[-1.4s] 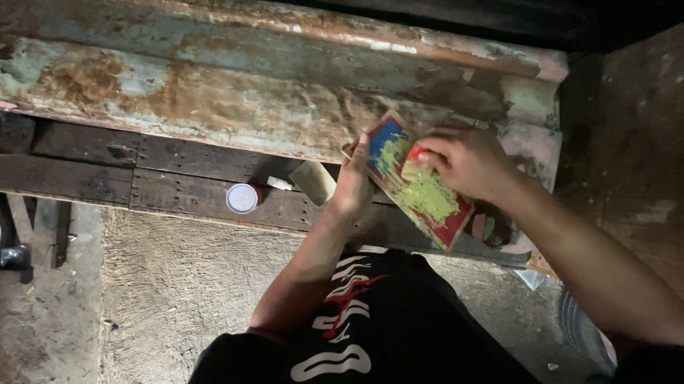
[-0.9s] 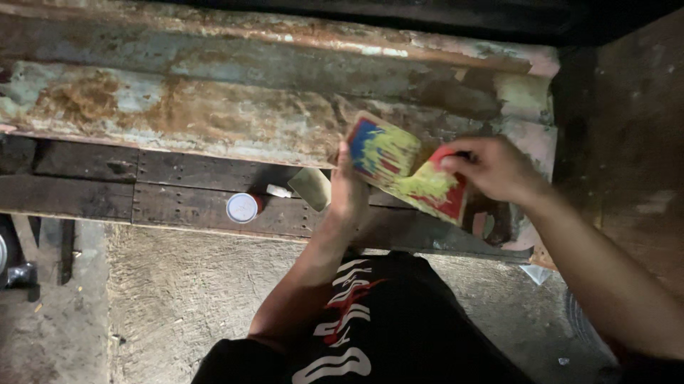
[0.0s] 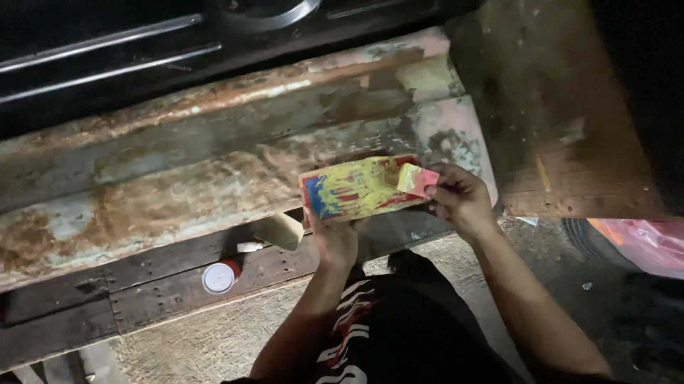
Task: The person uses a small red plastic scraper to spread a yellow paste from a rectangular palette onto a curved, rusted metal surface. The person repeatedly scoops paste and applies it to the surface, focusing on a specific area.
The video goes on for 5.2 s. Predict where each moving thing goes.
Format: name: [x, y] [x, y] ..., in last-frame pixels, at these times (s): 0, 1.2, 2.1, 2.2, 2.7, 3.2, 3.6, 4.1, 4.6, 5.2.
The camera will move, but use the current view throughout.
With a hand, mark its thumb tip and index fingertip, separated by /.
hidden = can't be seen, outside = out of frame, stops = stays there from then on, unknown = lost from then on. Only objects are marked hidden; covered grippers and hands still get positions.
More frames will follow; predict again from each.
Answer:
red and blue rectangular palette: [366, 189] [387, 171] [377, 187] [378, 187] [380, 188] [372, 189] [364, 192] [361, 193] stops
small red plastic scraper: [417, 180] [485, 161] [469, 183] [469, 183] [459, 189] [470, 191] [451, 188] [454, 184] [454, 185] [448, 187]
left hand: [303, 209]/[325, 185] [346, 203]/[349, 177] [340, 218]/[350, 189] [342, 217]/[352, 188] [345, 218]/[357, 190] [337, 220]/[348, 192] [330, 224]/[339, 195] [325, 225]/[338, 196] stops
right hand: [430, 191]/[431, 176] [494, 170]/[498, 165] [476, 191]/[478, 180] [478, 191]/[479, 181] [472, 197]/[471, 194] [485, 202]/[476, 196] [454, 198]/[454, 194] [463, 191]/[463, 189] [469, 192]/[468, 190] [465, 196]/[458, 191]

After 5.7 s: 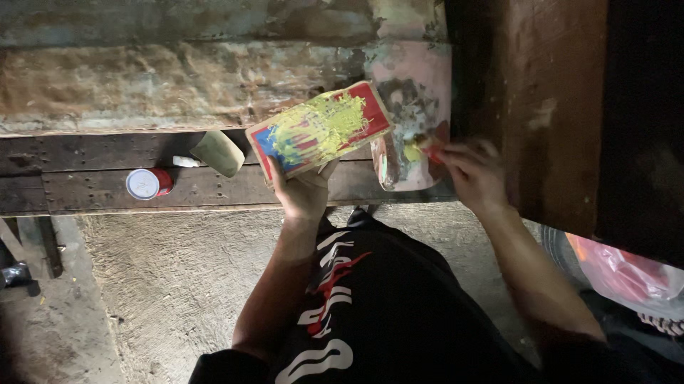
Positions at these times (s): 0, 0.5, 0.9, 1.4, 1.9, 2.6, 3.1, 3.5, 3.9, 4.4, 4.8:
red and blue rectangular palette: [317, 131] [319, 131] [319, 129] [318, 116] [331, 90] [321, 96] [327, 103] [331, 107] [330, 105] [334, 109] [335, 115]
small red plastic scraper: [431, 149] [438, 154] [425, 159] [436, 171] [452, 174] [457, 183] [445, 171] [445, 157] [469, 154] [460, 163] [456, 175]
left hand: [268, 158]/[292, 130] [268, 159]/[295, 129] [270, 158]/[293, 128] [264, 149]/[283, 117] [276, 121]/[264, 99] [264, 136]/[281, 101] [273, 136]/[290, 106] [279, 136]/[295, 106] [275, 138]/[293, 107] [278, 141]/[294, 107] [282, 145]/[298, 114]
right hand: [441, 161]/[437, 155] [447, 165]/[444, 163] [432, 176]/[426, 169] [446, 185]/[440, 175] [464, 188]/[459, 177] [469, 197]/[466, 186] [455, 186]/[448, 178] [462, 179]/[455, 166] [485, 177]/[479, 168] [474, 180]/[470, 173] [467, 188]/[458, 182]

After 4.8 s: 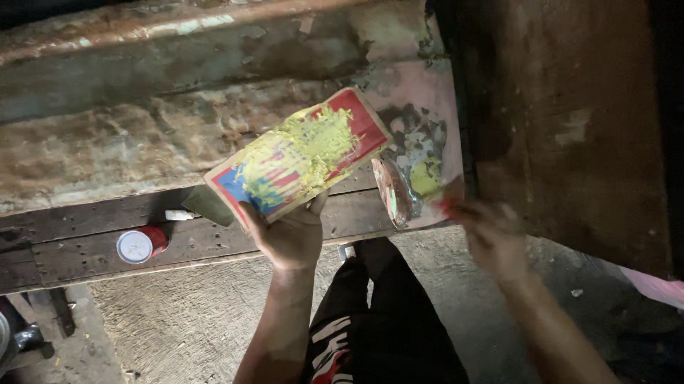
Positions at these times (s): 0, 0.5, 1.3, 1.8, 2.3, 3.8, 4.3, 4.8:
red and blue rectangular palette: [298, 160] [307, 156] [299, 150] [297, 151] [289, 164] [277, 166] stops
small red plastic scraper: [445, 204] [428, 197] [441, 189] [421, 173] [419, 157] [419, 174] [422, 174] [420, 184]
left hand: [239, 205]/[256, 163] [247, 200]/[268, 157] [238, 192]/[257, 151] [237, 198]/[254, 157] [233, 212]/[257, 169] [219, 213]/[246, 168] stops
right hand: [459, 217]/[448, 212] [445, 211]/[428, 203] [468, 201]/[461, 194] [430, 173]/[426, 166] [424, 156]/[427, 151] [432, 196]/[415, 185] [433, 185]/[416, 182] [427, 189]/[417, 187]

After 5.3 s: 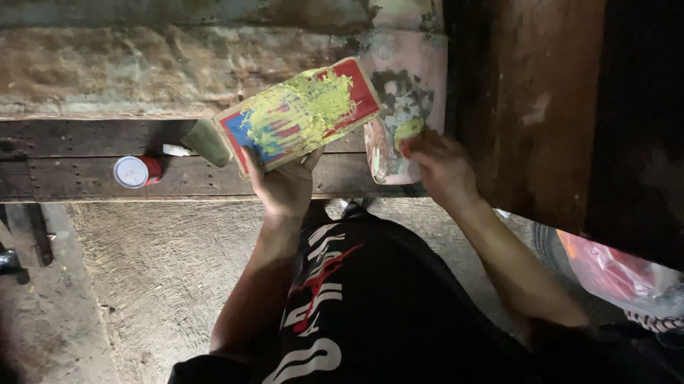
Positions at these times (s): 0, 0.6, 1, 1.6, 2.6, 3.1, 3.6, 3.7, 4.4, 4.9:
red and blue rectangular palette: [298, 115] [298, 120] [295, 123] [291, 125] [293, 125] [288, 124] [282, 132] [282, 133] [284, 133] [279, 129]
small red plastic scraper: [407, 145] [409, 140] [432, 135] [429, 122] [417, 110] [428, 133] [408, 115] [409, 119] [424, 107] [435, 110]
left hand: [241, 151]/[269, 116] [242, 154]/[269, 120] [242, 157]/[272, 124] [238, 160]/[264, 126] [238, 159]/[266, 125] [233, 160]/[259, 125] [229, 168]/[255, 132] stops
right hand: [422, 162]/[407, 153] [413, 152]/[409, 148] [441, 137]/[442, 125] [431, 130]/[436, 122] [428, 125]/[421, 116] [436, 136]/[431, 130] [422, 123]/[409, 116] [420, 128]/[406, 121] [432, 111]/[433, 102] [436, 116]/[444, 112]

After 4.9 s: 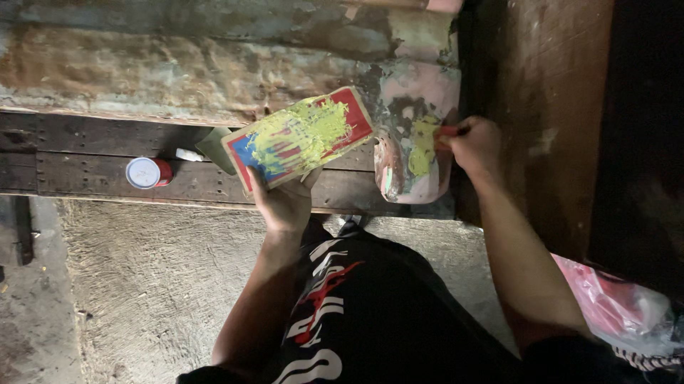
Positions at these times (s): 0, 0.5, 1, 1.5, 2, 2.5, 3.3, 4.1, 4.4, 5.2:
red and blue rectangular palette: [298, 139] [308, 137] [305, 138] [307, 144] [308, 142] [306, 143] [305, 147] [342, 139] [338, 139] [332, 127]
small red plastic scraper: [442, 133] [449, 137] [466, 133] [443, 144] [439, 158] [436, 143] [447, 155] [446, 154] [450, 179] [436, 149]
left hand: [248, 170]/[272, 139] [256, 165]/[282, 135] [254, 167]/[279, 137] [255, 170]/[280, 140] [258, 169]/[282, 138] [253, 170]/[279, 140] [251, 176]/[278, 144] [290, 159]/[315, 133] [284, 151]/[314, 131] [281, 151]/[310, 135]
right hand: [444, 139]/[451, 136] [452, 136]/[451, 136] [472, 138]/[481, 133] [444, 143]/[441, 131] [439, 162]/[434, 154] [449, 151]/[434, 138] [459, 166]/[453, 159] [450, 164]/[444, 153] [452, 182]/[446, 175] [443, 165]/[436, 154]

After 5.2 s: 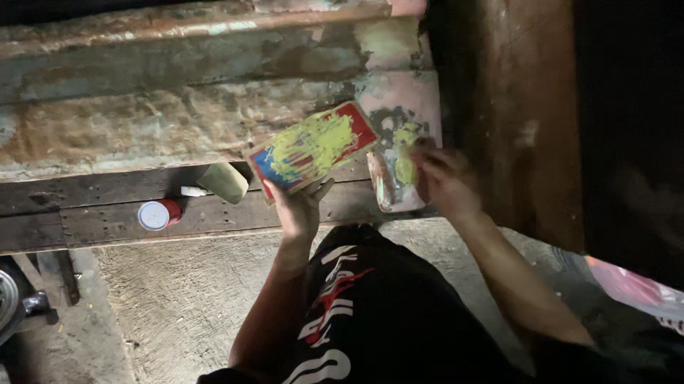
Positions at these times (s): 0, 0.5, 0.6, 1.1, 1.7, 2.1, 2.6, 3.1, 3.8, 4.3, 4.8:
red and blue rectangular palette: [312, 148] [321, 148] [323, 147] [316, 152] [303, 163] [308, 160] [313, 154] [317, 150] [319, 151] [325, 170] [320, 171]
small red plastic scraper: [417, 155] [422, 169] [421, 186] [423, 187] [418, 171] [419, 179] [419, 181] [425, 168] [417, 182] [395, 144] [404, 155]
left hand: [265, 182]/[293, 157] [271, 178]/[304, 153] [273, 178]/[302, 154] [268, 184]/[297, 158] [264, 202]/[286, 171] [267, 198]/[287, 168] [269, 190]/[295, 162] [272, 186]/[298, 161] [276, 186]/[301, 159] [278, 194]/[306, 157] [277, 194]/[324, 151]
right hand: [427, 169]/[417, 160] [433, 183]/[422, 169] [427, 199]/[420, 188] [433, 196]/[417, 182] [422, 184]/[412, 174] [430, 193]/[419, 183] [433, 192]/[421, 182] [439, 193]/[433, 175] [423, 195]/[413, 184] [403, 146]/[400, 133] [413, 151]/[410, 144]

